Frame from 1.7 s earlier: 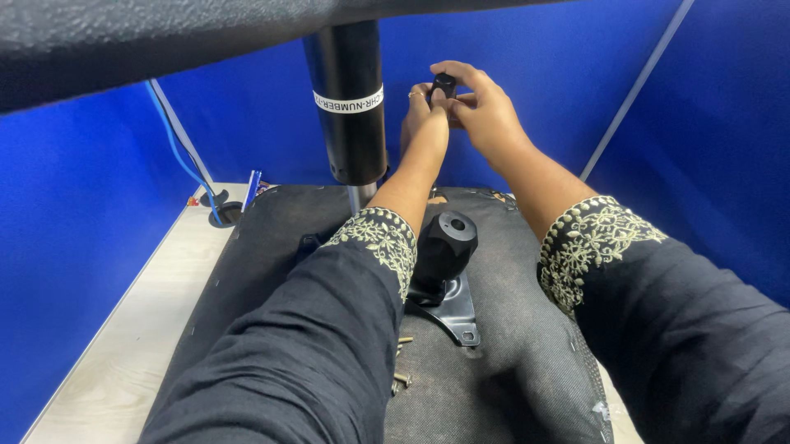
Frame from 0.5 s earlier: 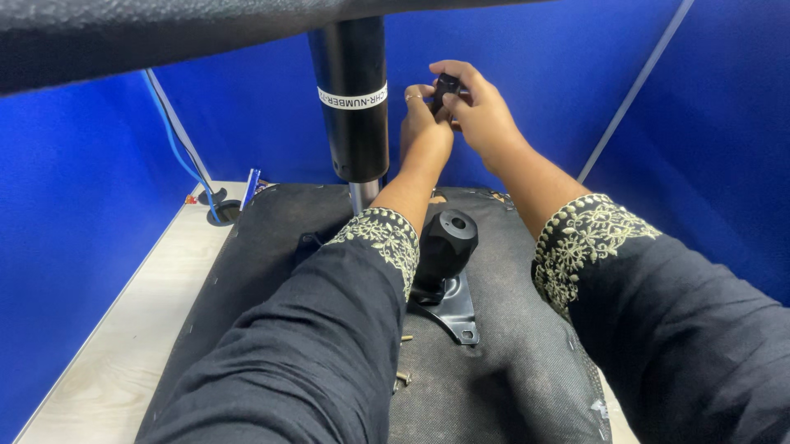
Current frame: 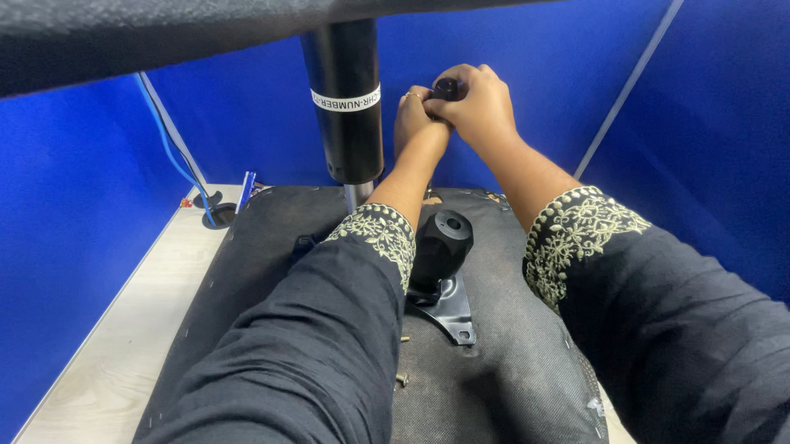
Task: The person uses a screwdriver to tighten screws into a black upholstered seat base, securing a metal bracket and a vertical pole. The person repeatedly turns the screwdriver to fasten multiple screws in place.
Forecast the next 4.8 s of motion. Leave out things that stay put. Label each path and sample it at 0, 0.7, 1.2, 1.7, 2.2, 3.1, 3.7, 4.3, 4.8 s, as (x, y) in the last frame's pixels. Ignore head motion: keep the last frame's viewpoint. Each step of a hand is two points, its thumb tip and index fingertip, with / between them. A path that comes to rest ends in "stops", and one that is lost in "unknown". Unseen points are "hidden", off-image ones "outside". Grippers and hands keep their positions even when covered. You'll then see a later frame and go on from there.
black-handled screwdriver: (446, 94) (432, 100) (444, 91) (432, 90) (436, 101) (432, 97) (434, 97) (429, 124) (426, 128)
left hand: (453, 108)/(432, 98) (440, 103)/(432, 98) (436, 89)/(434, 88) (444, 90)/(429, 90) (448, 101)/(432, 95) (441, 103)/(424, 89) (437, 116)/(429, 92) (432, 111)/(412, 92) (434, 111)/(422, 93)
right hand: (429, 107)/(444, 86) (444, 99)/(433, 69) (427, 97)/(438, 80) (443, 86)/(436, 55) (431, 98)/(441, 74) (436, 97)/(426, 71) (419, 104)/(443, 83) (431, 97)/(416, 67) (422, 107)/(431, 83)

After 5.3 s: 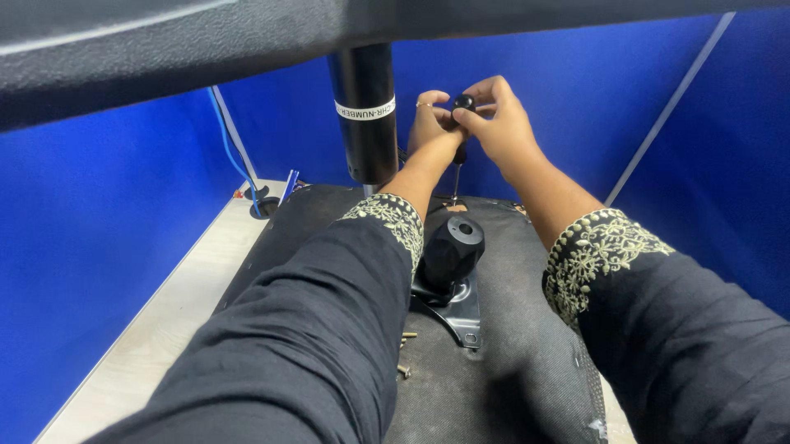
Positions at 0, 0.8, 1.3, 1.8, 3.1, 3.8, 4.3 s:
black-handled screwdriver: (462, 136) (466, 128) (467, 127) (466, 129) (463, 111) stops
left hand: (473, 124)/(445, 99) (476, 124)/(461, 102) (473, 111)/(456, 89) (470, 121)/(449, 96) (474, 114)/(459, 97) (466, 119)/(458, 86) (475, 113)/(461, 97)
right hand: (457, 113)/(469, 97) (457, 109)/(476, 89) (466, 109)/(466, 83) (468, 112)/(465, 85) (461, 119)/(461, 86) (464, 121)/(473, 80) (469, 111)/(469, 82)

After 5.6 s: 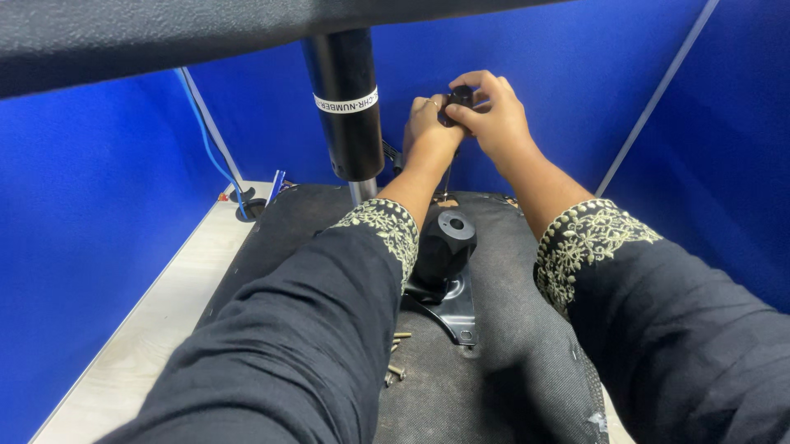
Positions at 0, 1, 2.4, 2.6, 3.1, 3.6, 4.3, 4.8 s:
left hand: (471, 120)/(453, 104) (465, 113)/(452, 94) (458, 107)/(444, 98) (452, 118)/(445, 107) (454, 102)/(447, 91) (466, 109)/(450, 88) (465, 109)/(457, 95) (472, 108)/(447, 97)
right hand: (450, 111)/(455, 87) (453, 106)/(457, 79) (445, 107)/(448, 86) (445, 109)/(457, 90) (445, 105)/(449, 83) (464, 100)/(454, 79) (453, 109)/(463, 92) (466, 98)/(455, 76)

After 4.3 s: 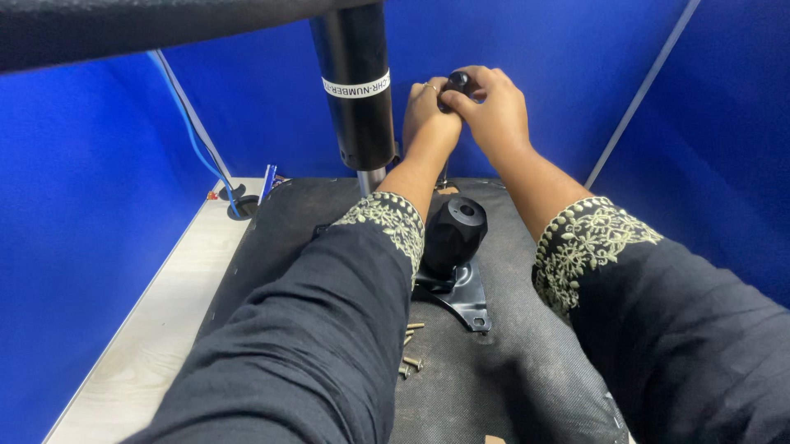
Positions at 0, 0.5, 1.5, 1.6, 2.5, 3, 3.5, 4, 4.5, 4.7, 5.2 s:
black-handled screwdriver: (452, 94) (451, 94) (442, 98) (450, 100) (449, 92) (445, 94) (445, 93) (437, 94) (436, 93) (431, 95) (428, 100)
left hand: (459, 96)/(450, 81) (466, 94)/(440, 84) (447, 96)/(441, 84) (451, 97)/(443, 81) (445, 111)/(438, 78) (451, 106)/(426, 73) (439, 104)/(437, 92) (444, 101)/(430, 91) (421, 91)/(437, 88) (441, 96)/(428, 79) (438, 98)/(422, 83)
right hand: (448, 97)/(457, 78) (461, 85)/(448, 62) (445, 93)/(451, 70) (450, 85)/(447, 56) (440, 99)/(464, 82) (450, 98)/(442, 69) (435, 102)/(452, 78) (445, 100)/(435, 70) (428, 103)/(446, 79) (438, 100)/(436, 66) (435, 94)/(426, 72)

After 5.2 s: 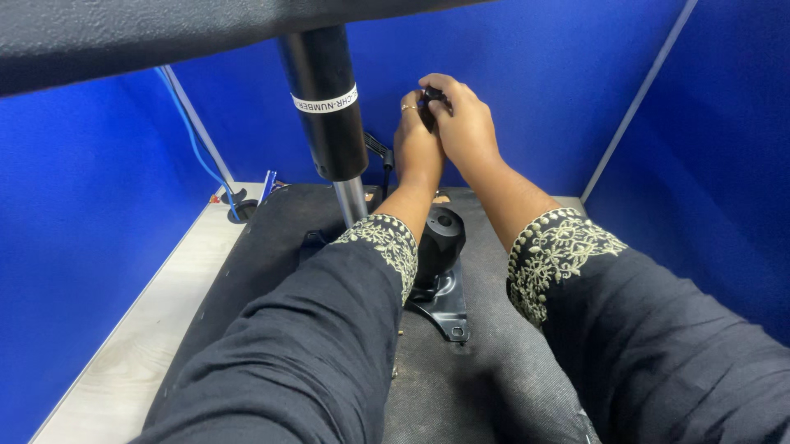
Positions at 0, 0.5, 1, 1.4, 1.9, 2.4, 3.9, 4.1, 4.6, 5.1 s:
black-handled screwdriver: (428, 109) (424, 109) (424, 114) (424, 114) (437, 104) (447, 109) (437, 127) (440, 129) (447, 130) (450, 134)
left hand: (438, 107)/(423, 92) (429, 103)/(419, 100) (431, 113)/(412, 105) (429, 111)/(416, 103) (446, 110)/(430, 87) (451, 112)/(434, 101) (459, 88)/(443, 78) (457, 89)/(443, 71) (468, 88)/(450, 78) (466, 86)/(455, 75)
right hand: (435, 103)/(426, 82) (426, 108)/(418, 86) (425, 114)/(417, 91) (425, 112)/(417, 87) (444, 106)/(437, 71) (446, 102)/(451, 82) (449, 131)/(455, 125) (447, 110)/(464, 73) (456, 99)/(459, 75) (454, 116)/(464, 80)

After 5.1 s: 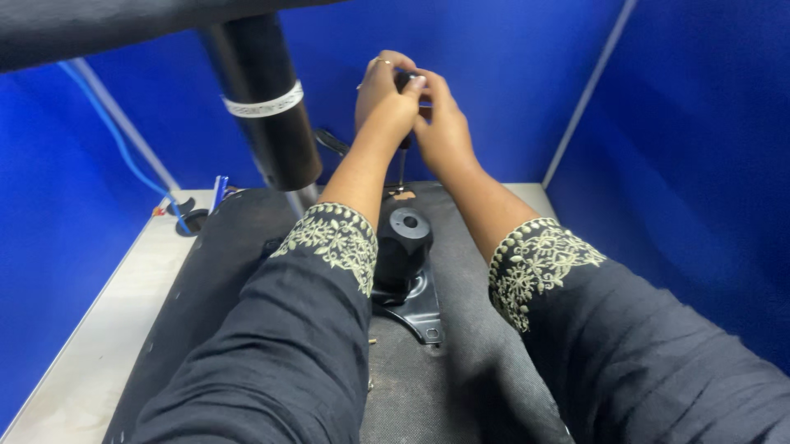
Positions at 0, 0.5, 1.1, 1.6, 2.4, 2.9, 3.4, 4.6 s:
black-handled screwdriver: (406, 128) (410, 89) (423, 90) (413, 84) (402, 129) stops
left hand: (420, 77)/(407, 66) (420, 79)/(407, 72) (440, 87)/(419, 80) (412, 78)/(401, 66) (414, 89)/(401, 76) (428, 87)/(405, 79) (414, 84)/(402, 74) (427, 87)/(404, 83)
right hand: (409, 110)/(417, 71) (412, 93)/(411, 61) (434, 86)/(437, 75) (407, 98)/(418, 51) (400, 106)/(409, 56) (408, 107)/(419, 87) (409, 104)/(413, 71) (409, 103)/(416, 89)

